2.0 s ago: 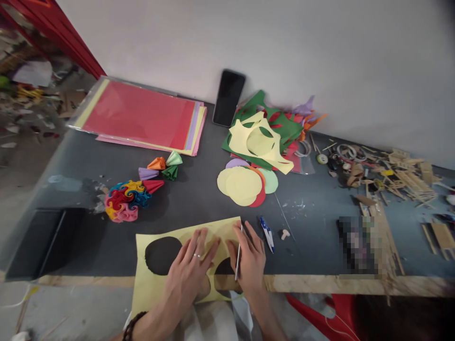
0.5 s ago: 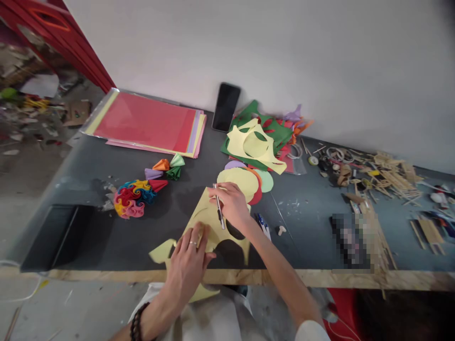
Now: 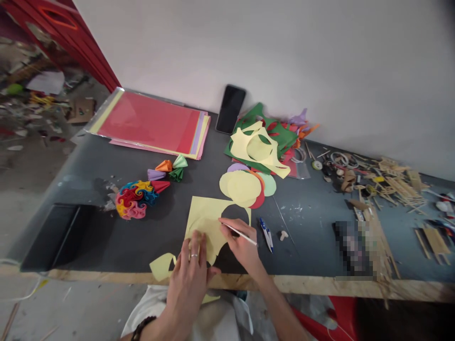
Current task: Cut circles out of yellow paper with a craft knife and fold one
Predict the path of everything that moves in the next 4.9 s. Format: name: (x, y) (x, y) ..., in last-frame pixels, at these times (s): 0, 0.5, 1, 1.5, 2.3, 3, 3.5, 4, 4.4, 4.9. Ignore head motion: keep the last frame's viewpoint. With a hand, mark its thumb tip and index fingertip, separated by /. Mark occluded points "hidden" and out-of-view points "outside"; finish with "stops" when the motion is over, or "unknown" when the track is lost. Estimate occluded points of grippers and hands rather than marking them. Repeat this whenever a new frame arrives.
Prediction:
craft knife: (239, 233) (220, 255) (229, 258) (232, 227) (233, 232) (233, 235) (235, 242) (235, 246) stops
left hand: (207, 261)/(211, 237) (163, 265)/(173, 234) (195, 247)/(207, 228) (194, 246)/(209, 224) (195, 246)/(208, 226) (193, 246)/(209, 228) (193, 247)/(210, 230) (200, 248)/(213, 231) stops
right hand: (224, 227)/(218, 221) (213, 246)/(204, 234) (222, 243)/(215, 227) (217, 223)/(216, 226) (218, 226)/(215, 227) (218, 228)/(217, 231) (221, 232)/(220, 235) stops

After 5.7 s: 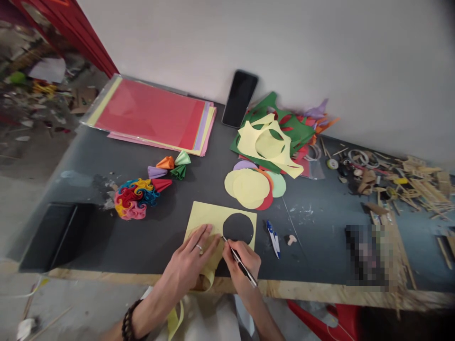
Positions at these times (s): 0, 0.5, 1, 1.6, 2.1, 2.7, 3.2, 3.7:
craft knife: (241, 263) (238, 271) (234, 280) (227, 290) (241, 268) (222, 256) (226, 249) (234, 252)
left hand: (199, 256)/(217, 236) (195, 259)/(221, 238) (200, 257)/(222, 237) (200, 256)/(221, 237) (198, 264)/(216, 248) (199, 265)/(217, 251) (200, 264)/(215, 247) (204, 263)/(216, 243)
right hand: (229, 246)/(226, 254) (228, 251)/(229, 264) (228, 257)/(227, 270) (226, 262)/(223, 276) (233, 250)/(235, 236) (221, 236)/(221, 232) (224, 231)/(223, 228) (229, 235)/(229, 222)

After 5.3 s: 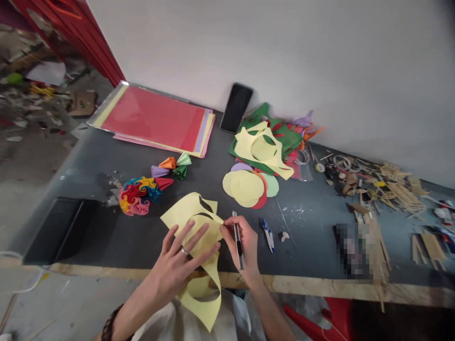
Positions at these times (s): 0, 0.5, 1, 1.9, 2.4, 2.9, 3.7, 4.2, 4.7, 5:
yellow paper sheet with round holes: (200, 248) (198, 247) (201, 257) (212, 225) stops
craft knife: (238, 242) (228, 288) (243, 297) (245, 226) (231, 222) (232, 223) (233, 230) (234, 234) (235, 239) (236, 242)
left hand: (199, 256)/(215, 244) (191, 255)/(204, 246) unknown
right hand: (221, 226)/(225, 227) (213, 277)/(220, 270) (232, 279)/(224, 284) (229, 221)/(223, 221) (216, 219)/(218, 226) (216, 219)/(218, 227) (218, 223)/(217, 229) (218, 225)/(218, 233) (220, 229)/(221, 238) (222, 230)/(224, 241)

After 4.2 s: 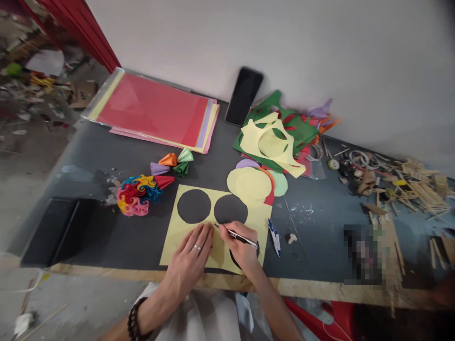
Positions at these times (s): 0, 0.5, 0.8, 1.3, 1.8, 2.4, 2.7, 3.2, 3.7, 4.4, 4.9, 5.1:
craft knife: (238, 237) (239, 242) (241, 245) (242, 254) (244, 262) (254, 263) (235, 266) (242, 262) (247, 266) (244, 270) (243, 274) (243, 276)
left hand: (205, 249)/(213, 230) (205, 250)/(215, 230) (205, 249)/(215, 230) (204, 251)/(218, 231) (200, 252)/(218, 232) (201, 257)/(221, 239) (204, 260)/(219, 240) (208, 260)/(220, 244) (210, 263)/(220, 244) (208, 262)/(222, 247) stops
right hand: (221, 227)/(222, 235) (223, 231)/(225, 240) (226, 233)/(228, 244) (229, 239)/(228, 249) (231, 243)/(232, 258) (240, 248)/(237, 244) (231, 255)/(226, 246) (236, 247)/(234, 242) (232, 251)/(230, 245) (230, 250)/(226, 253) stops

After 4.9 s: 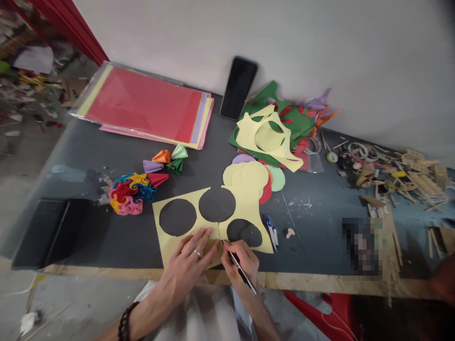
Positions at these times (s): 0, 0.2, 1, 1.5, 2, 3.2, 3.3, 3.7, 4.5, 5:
yellow paper sheet with round holes: (210, 226) (210, 226) (210, 226) (205, 229) (205, 229) (194, 234) (195, 232) (196, 230) (194, 227) (194, 226)
craft knife: (240, 270) (240, 271) (240, 283) (235, 256) (238, 256) (246, 267) (251, 259) (268, 252) (246, 243) (245, 241)
left hand: (205, 257)/(218, 243) (205, 257)/(219, 242) (200, 259)/(218, 242) (205, 264)/(218, 248) (205, 264)/(218, 248) (212, 261)/(215, 240) (213, 259)/(215, 238) (215, 257)/(220, 235) (206, 251)/(221, 231) (205, 248)/(221, 231)
right hand: (228, 249)/(224, 252) (228, 249)/(223, 253) (231, 257)/(226, 257) (227, 241)/(227, 245) (228, 239)/(230, 243) (228, 252)/(233, 259) (232, 245)/(238, 252) (253, 231)/(260, 229) (231, 233)/(229, 225) (230, 230)/(223, 225)

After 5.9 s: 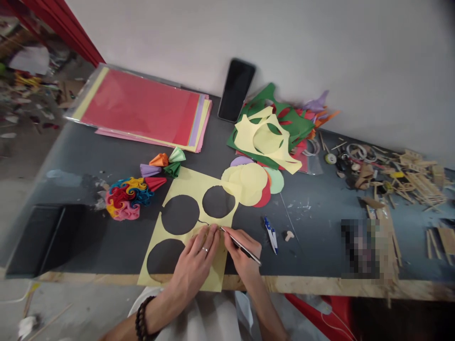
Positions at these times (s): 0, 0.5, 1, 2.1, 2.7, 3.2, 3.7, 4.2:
craft knife: (242, 246) (245, 254) (246, 264) (234, 288) (234, 264) (235, 275) (237, 280) (283, 223)
yellow paper circle: hidden hidden hidden (208, 249) (208, 240) (210, 245) (212, 253) (260, 189)
left hand: (206, 252)/(220, 232) (203, 251)/(222, 233) (205, 252)/(226, 235) (208, 255)/(227, 236) (208, 248)/(221, 230) (211, 254)/(222, 233) (211, 253)/(221, 234) (149, 248)/(173, 221)
right hand: (229, 235)/(221, 230) (231, 242)/(225, 234) (234, 247)/(228, 242) (231, 261)/(226, 248) (229, 253)/(223, 240) (222, 254)/(229, 261) (224, 259)/(230, 267) (271, 203)/(276, 208)

